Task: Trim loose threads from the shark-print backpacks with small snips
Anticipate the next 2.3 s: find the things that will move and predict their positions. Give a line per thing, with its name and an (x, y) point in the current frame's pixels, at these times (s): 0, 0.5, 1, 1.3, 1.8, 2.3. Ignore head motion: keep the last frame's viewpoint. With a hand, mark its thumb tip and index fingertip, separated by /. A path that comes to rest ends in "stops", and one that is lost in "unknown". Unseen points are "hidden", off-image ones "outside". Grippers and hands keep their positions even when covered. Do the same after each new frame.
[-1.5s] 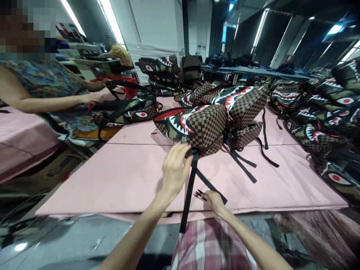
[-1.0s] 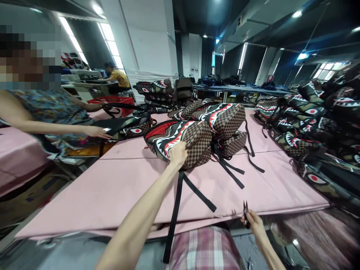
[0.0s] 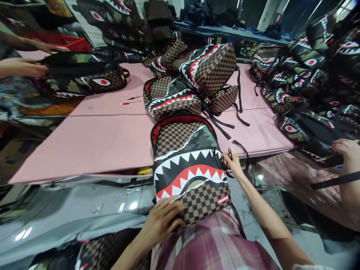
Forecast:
small black thread snips: (229, 154) (219, 148) (215, 130) (211, 129) (212, 126) (213, 150)
left hand: (181, 217)/(184, 206) (207, 168)/(208, 166) (204, 131)/(203, 133) (203, 130)/(202, 132) (202, 127)/(201, 134) (206, 149)/(205, 147)
right hand: (225, 154)/(222, 156) (214, 150)/(214, 149) (213, 134)/(213, 131) (211, 133)/(210, 132) (214, 130)/(213, 130) (210, 155)/(210, 152)

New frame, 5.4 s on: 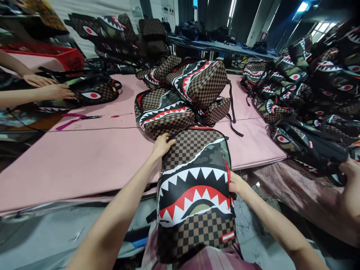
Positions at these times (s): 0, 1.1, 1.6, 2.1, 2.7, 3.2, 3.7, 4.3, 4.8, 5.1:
shark-print checkered backpack with red lining: (195, 191) (195, 198) (190, 189) (193, 191) (193, 192) (197, 178) (199, 174) (198, 182) stops
small black thread snips: hidden hidden (226, 160) (226, 155) (235, 148) (214, 149) (214, 152) (216, 149) (215, 145) (213, 145)
left hand: (173, 141)/(168, 136) (154, 126)/(163, 126) (182, 208)/(181, 184) (186, 213)/(184, 189) (188, 203)/(187, 187) unknown
right hand: (216, 169)/(210, 171) (223, 170)/(222, 166) (239, 210)/(236, 215) (227, 155)/(226, 151) (235, 147)/(234, 150) (216, 146)/(213, 149) (214, 155)/(213, 152) (217, 150)/(215, 149) (217, 147)/(215, 146) (215, 146)/(214, 146)

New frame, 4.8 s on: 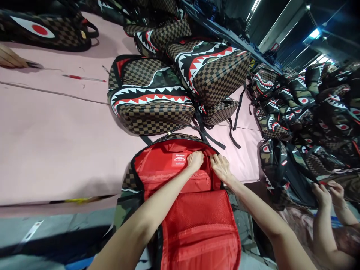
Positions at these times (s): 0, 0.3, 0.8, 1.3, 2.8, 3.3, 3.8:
shark-print checkered backpack with red lining: (181, 201) (180, 201) (181, 202) (182, 214) (165, 242) (170, 223) outside
small black thread snips: (211, 157) (209, 156) (208, 156) (209, 158) (242, 178) (234, 196) (215, 236)
right hand: (214, 161)/(211, 159) (212, 160)/(209, 158) (211, 159)/(209, 158) (211, 161)/(211, 156) (236, 184)/(228, 182) (220, 194)/(211, 195) (214, 248)/(209, 220)

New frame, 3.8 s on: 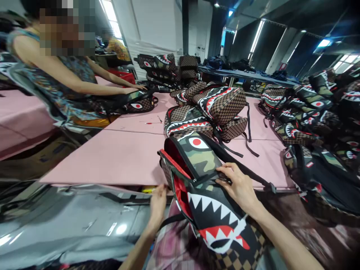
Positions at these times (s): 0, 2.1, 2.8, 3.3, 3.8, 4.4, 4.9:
shark-print checkered backpack with red lining: (208, 197) (213, 190) (214, 196) (194, 186) (179, 188) (186, 198) (194, 188)
small black thread snips: (224, 178) hidden hidden (214, 168) (192, 189) (207, 225) (207, 244)
left hand: (160, 183)/(157, 180) (181, 151)/(183, 151) (180, 189)/(176, 197) (209, 195)/(203, 198) (179, 186)/(179, 187) (185, 197)/(186, 193) (170, 243)/(170, 247)
right hand: (222, 177)/(219, 168) (205, 222)/(205, 230) (215, 216)/(215, 225) (219, 173)/(214, 172) (196, 197)/(186, 194) (197, 217)/(196, 222) (200, 248)/(190, 240)

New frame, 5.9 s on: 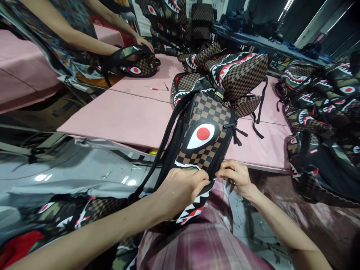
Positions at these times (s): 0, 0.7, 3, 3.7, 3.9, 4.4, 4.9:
shark-print checkered backpack with red lining: (198, 156) (188, 159) (209, 158) (206, 166) (205, 166) (211, 159) (211, 153)
small black thread snips: (231, 182) (228, 177) hidden (212, 154) (211, 160) (234, 185) (230, 226)
left hand: (207, 182)/(203, 184) (201, 174)/(199, 182) (175, 150)/(175, 152) (205, 146)/(220, 130) (206, 144)/(218, 129) (209, 187)/(204, 177) (196, 204)/(206, 203)
right hand: (221, 174)/(217, 176) (224, 183)/(228, 171) (234, 185)/(220, 175) (209, 159)/(209, 154) (207, 164)/(210, 163) (227, 186)/(224, 178) (231, 206)/(228, 210)

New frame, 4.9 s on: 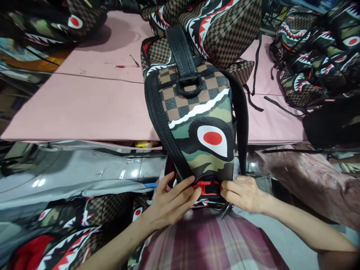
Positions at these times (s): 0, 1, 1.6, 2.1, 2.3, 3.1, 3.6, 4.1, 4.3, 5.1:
shark-print checkered backpack with red lining: (200, 139) (195, 139) (197, 139) (195, 139) (197, 138) (192, 140) (183, 139) (182, 141) (186, 141) (189, 149)
small black thread snips: (227, 210) (225, 205) (229, 191) (232, 179) (225, 201) (222, 219) (218, 218) (214, 217) (215, 214) (215, 212)
left hand: (189, 196)/(200, 192) (193, 180)/(193, 187) (194, 182)/(191, 190) (200, 193)/(199, 193) (197, 204)/(199, 203) (200, 186)/(203, 189) (201, 181)/(200, 185) (206, 182)/(203, 186) (201, 181)/(199, 184) (206, 169)/(193, 179)
right hand: (226, 191)/(224, 195) (228, 194)/(220, 183) (217, 189)/(222, 189) (227, 191)/(227, 176) (222, 198)/(219, 190) (218, 196)/(217, 199) (215, 194)/(214, 197) (213, 197)/(211, 197) (214, 196)/(212, 196) (216, 194)/(213, 197)

